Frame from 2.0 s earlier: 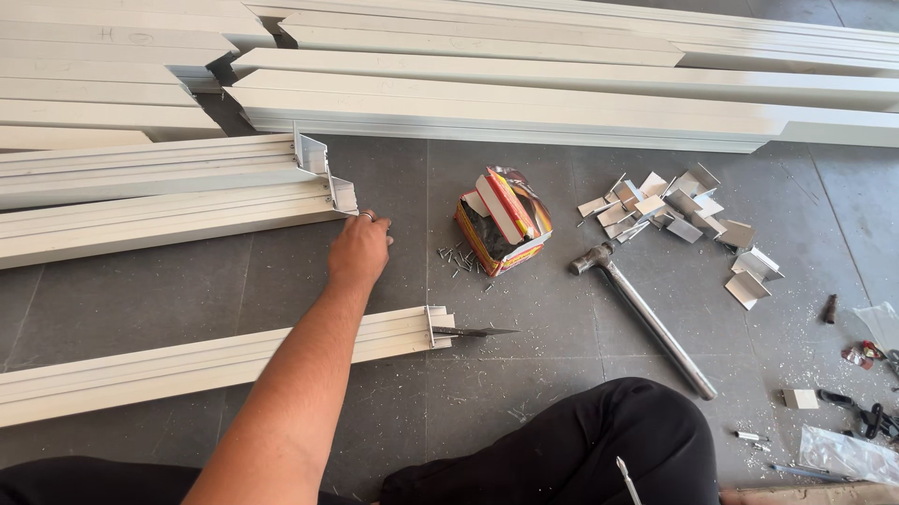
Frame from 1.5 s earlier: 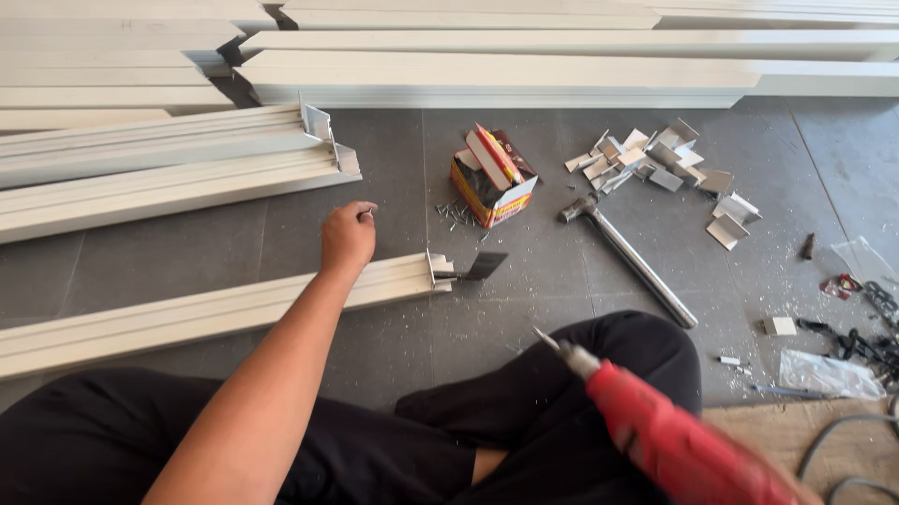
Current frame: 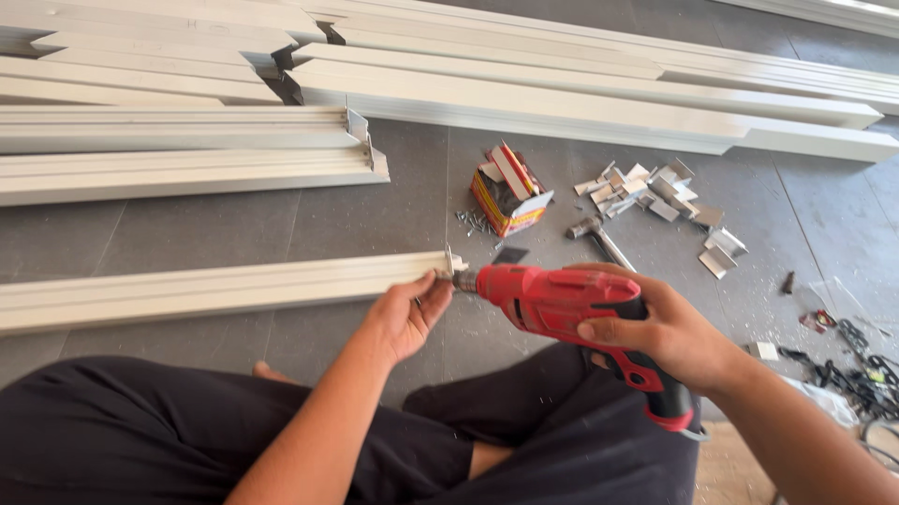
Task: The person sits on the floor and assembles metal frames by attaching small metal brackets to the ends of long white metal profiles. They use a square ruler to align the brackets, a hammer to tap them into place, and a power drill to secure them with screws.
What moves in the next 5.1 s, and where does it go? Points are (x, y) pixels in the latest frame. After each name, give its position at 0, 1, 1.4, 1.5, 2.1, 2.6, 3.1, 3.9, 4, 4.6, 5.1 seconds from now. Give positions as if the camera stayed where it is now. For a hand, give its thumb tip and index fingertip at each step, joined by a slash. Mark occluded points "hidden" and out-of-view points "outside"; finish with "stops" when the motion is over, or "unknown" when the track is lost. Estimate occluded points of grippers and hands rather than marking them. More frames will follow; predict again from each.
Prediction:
red power drill: (576, 309) (510, 232) (510, 234) (512, 235) (502, 237) (507, 236) (505, 232) (486, 234) (484, 236) (479, 237) (472, 243)
long white metal profile: (218, 289) (255, 298) (258, 295) (261, 296) (272, 296) (277, 294) stops
left hand: (427, 271)/(436, 271) (460, 301)/(456, 273) (467, 299)/(453, 261) (479, 299)/(457, 249) (481, 296)/(463, 252) (481, 293)/(465, 252) (471, 295)/(466, 250) stops
right hand: (582, 330)/(567, 278) (478, 244)/(494, 221) (478, 247)/(493, 221) (482, 252)/(498, 228) (488, 258)/(491, 222) (497, 256)/(496, 219) (486, 250)/(494, 223) (489, 259)/(487, 228) (489, 262)/(486, 229) (489, 264)/(483, 230) (492, 267)/(479, 237)

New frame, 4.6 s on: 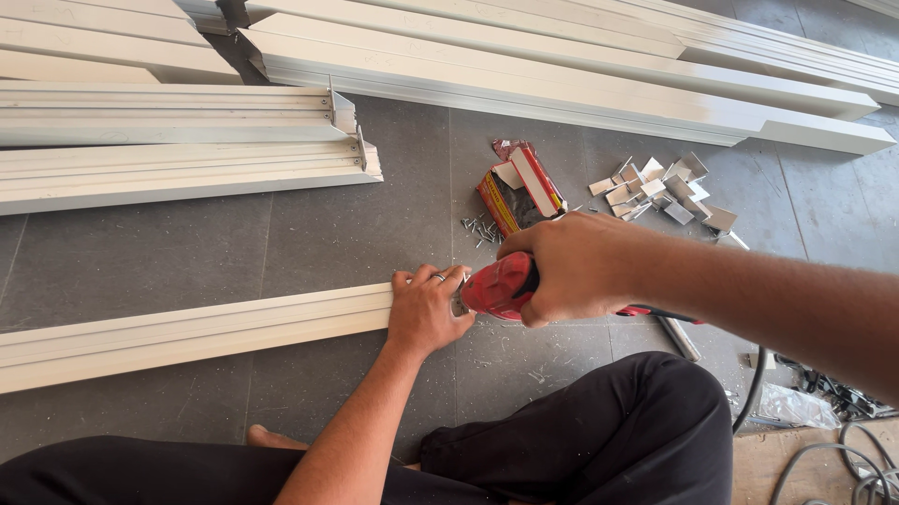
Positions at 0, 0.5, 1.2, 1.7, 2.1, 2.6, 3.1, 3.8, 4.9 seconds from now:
red power drill: (513, 288) (503, 294) (503, 288) (621, 291) (643, 292) (626, 283) (624, 279) (559, 360) (536, 357)
long white metal profile: (232, 327) (231, 326) (220, 330) (209, 327) (231, 326) (243, 320) (243, 320) (182, 340) (192, 334)
small screw: hidden hidden hidden hidden hidden hidden (453, 217) (395, 266) (393, 269)
left hand: (472, 316)/(464, 268) (469, 318)/(464, 268) (476, 320)/(464, 269) (463, 326)/(457, 261) (450, 329)/(455, 271) (436, 302)/(454, 257) (454, 216)/(448, 211) (388, 279)/(394, 269) (384, 277)/(393, 270)
right hand: (530, 328)/(510, 271) (534, 332)/(505, 279) (531, 327)/(507, 276) (612, 306)/(587, 262) (688, 293)/(634, 276) (667, 284)/(618, 268) (665, 283)/(616, 268) (554, 397)/(569, 343) (527, 368)/(531, 349)

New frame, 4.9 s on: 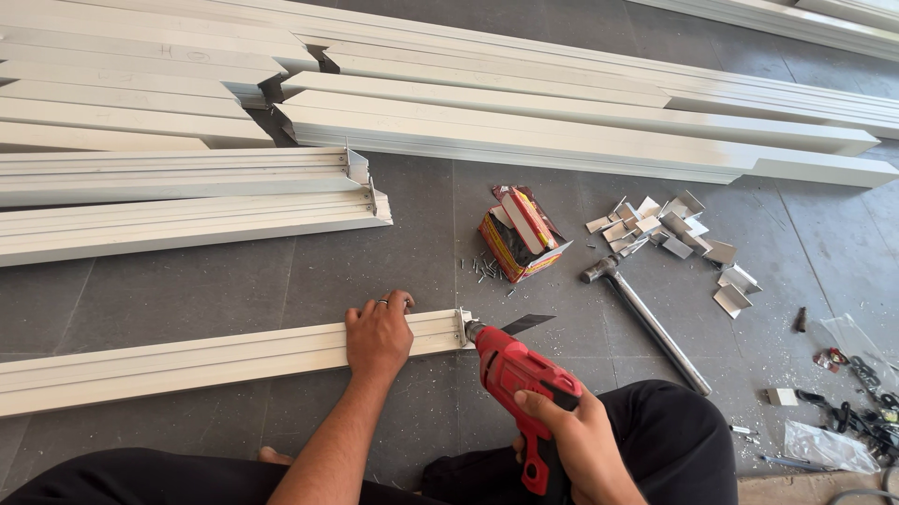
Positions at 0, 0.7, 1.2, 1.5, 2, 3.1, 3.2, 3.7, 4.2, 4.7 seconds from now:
red power drill: (531, 382) (551, 388) (549, 392) (560, 391) (569, 305) (501, 287) (489, 289) (470, 291) (466, 295) (464, 297)
small screw: (407, 303) (403, 292) (437, 290) (433, 299) hidden hidden hidden hidden hidden hidden
left hand: (399, 311)/(408, 304) (405, 294)/(409, 289) (425, 289)/(434, 289) (425, 294)/(435, 293) (449, 316)/(460, 302) (478, 353)/(458, 307) (478, 354)/(457, 309) (477, 354)/(460, 309) stops
right hand: (520, 391)/(529, 375) (549, 410)/(554, 379) (555, 422)/(556, 374) (567, 429)/(561, 356) (549, 320)/(551, 287) (494, 307)/(491, 271) (492, 312)/(489, 270) (504, 326)/(483, 272) (506, 330)/(480, 279) (508, 328)/(479, 286)

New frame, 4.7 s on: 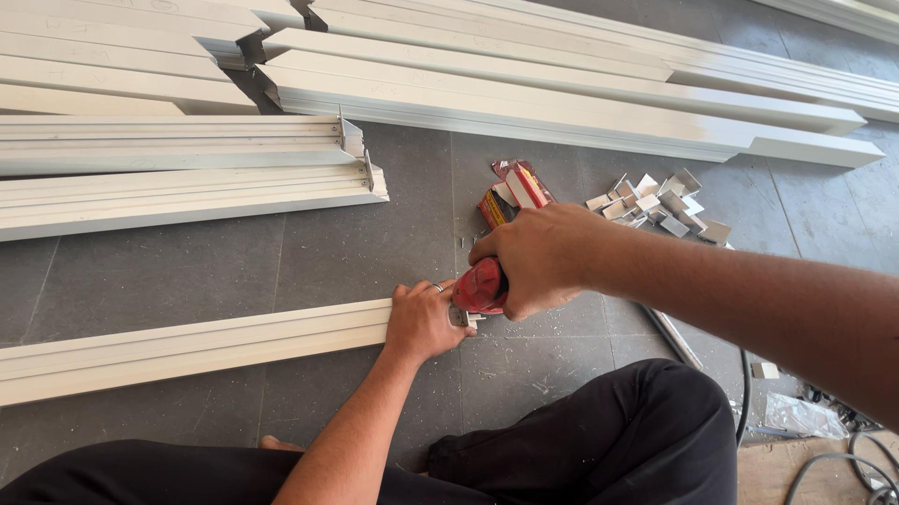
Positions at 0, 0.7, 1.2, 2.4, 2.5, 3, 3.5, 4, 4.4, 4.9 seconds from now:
red power drill: (483, 288) (554, 353) (596, 496) stops
long white metal profile: (232, 341) (232, 341) (223, 347) (207, 353) (204, 354) (183, 352) (87, 390) (76, 371) outside (446, 286)
metal square ruler: (513, 307) (513, 307) (513, 307) (523, 307) (519, 321) (548, 321) (581, 340) stops
small metal angle bracket: (464, 317) (464, 317) (464, 317) (464, 317) (464, 317) (464, 317) (456, 340) (495, 317) (427, 385) outside
left hand: (475, 340)/(463, 292) (469, 342)/(456, 278) (459, 345)/(447, 280) (438, 351)/(439, 295) (434, 351)/(435, 292) (412, 347)/(409, 288) (394, 301)/(365, 264) (122, 344)/(155, 340) outside (363, 300)/(315, 281)
right hand: (526, 319)/(491, 275) (583, 392)/(528, 329) (609, 454)/(602, 406) (507, 317)/(513, 308) (515, 316)/(519, 308) (545, 324)/(552, 327) (440, 369)/(437, 304) (468, 330)/(468, 290) (431, 378)/(426, 313) (686, 264)/(618, 220)

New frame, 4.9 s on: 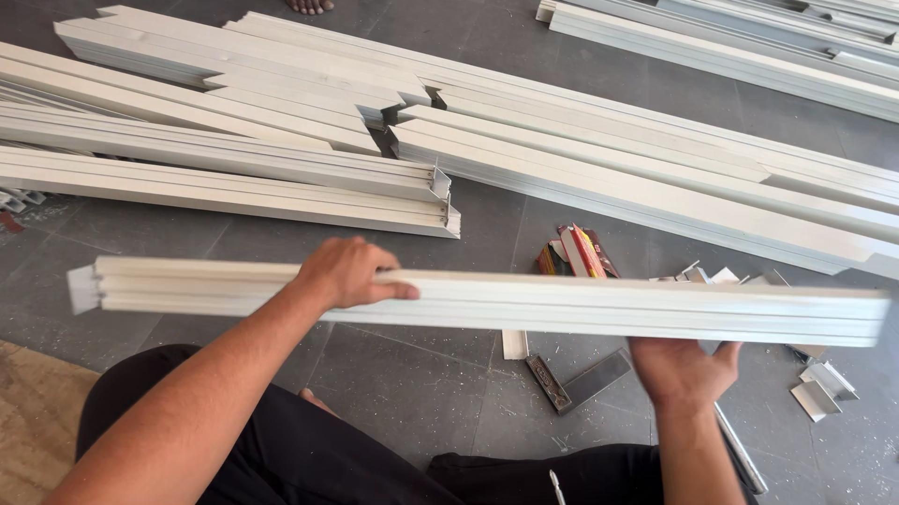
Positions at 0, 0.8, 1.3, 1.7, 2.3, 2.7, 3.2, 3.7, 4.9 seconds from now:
long white metal profile: (485, 300) (267, 307) (249, 316) (282, 317) (284, 316) (284, 315) (283, 317) (289, 312) (289, 312)
small metal angle bracket: (84, 289) outside hidden hidden hidden hidden hidden hidden hidden
small metal angle bracket: (515, 344) (515, 344) (515, 344) (522, 336) (508, 341) (496, 344) (496, 346) (478, 347) (466, 354)
left hand: (416, 296)/(390, 280) (338, 340)/(353, 291) (349, 351)/(370, 315) (379, 354)/(398, 312) (393, 354)/(407, 316) (402, 366)/(406, 312) (468, 371)/(460, 327) (471, 343)/(465, 360) (458, 337)/(469, 349)
right hand: (748, 335)/(675, 279) (562, 338)/(552, 339) (526, 347)/(527, 340) (534, 341)/(551, 318) (513, 345)/(514, 337) (505, 361)/(502, 354) (501, 342)/(513, 338) (494, 345)/(489, 337) (486, 355)/(480, 351)

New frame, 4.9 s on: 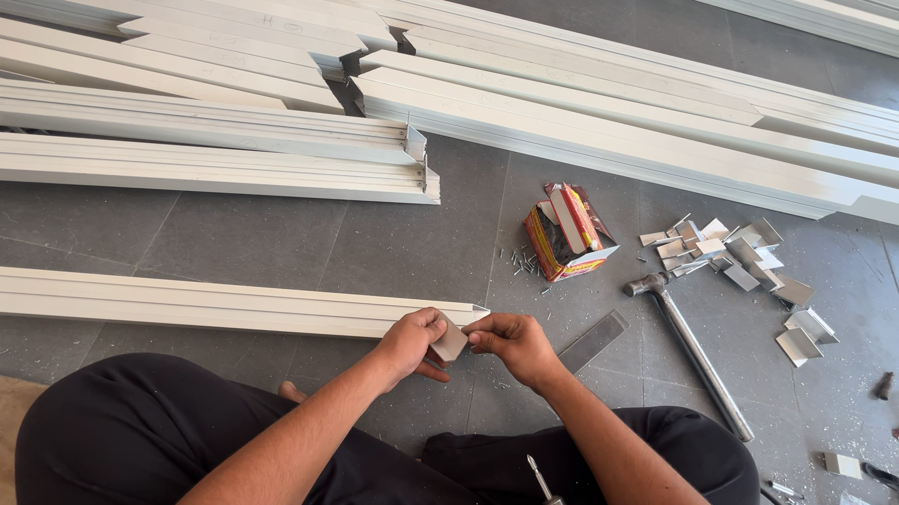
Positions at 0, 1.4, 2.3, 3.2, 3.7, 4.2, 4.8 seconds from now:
small metal angle bracket: (449, 339) (452, 323) (459, 322) (465, 331) (462, 326) (470, 318) (472, 323)
left hand: (440, 319)/(453, 329) (440, 306)/(450, 312) (440, 312)/(457, 304) (453, 319)/(452, 318) (443, 322)/(452, 315) stops
right hand: (471, 336)/(465, 331) (466, 327)/(463, 326) (481, 320)/(477, 298) (471, 331)/(476, 325) (468, 325)/(471, 316) (479, 314)/(482, 305) (477, 323)/(476, 317)

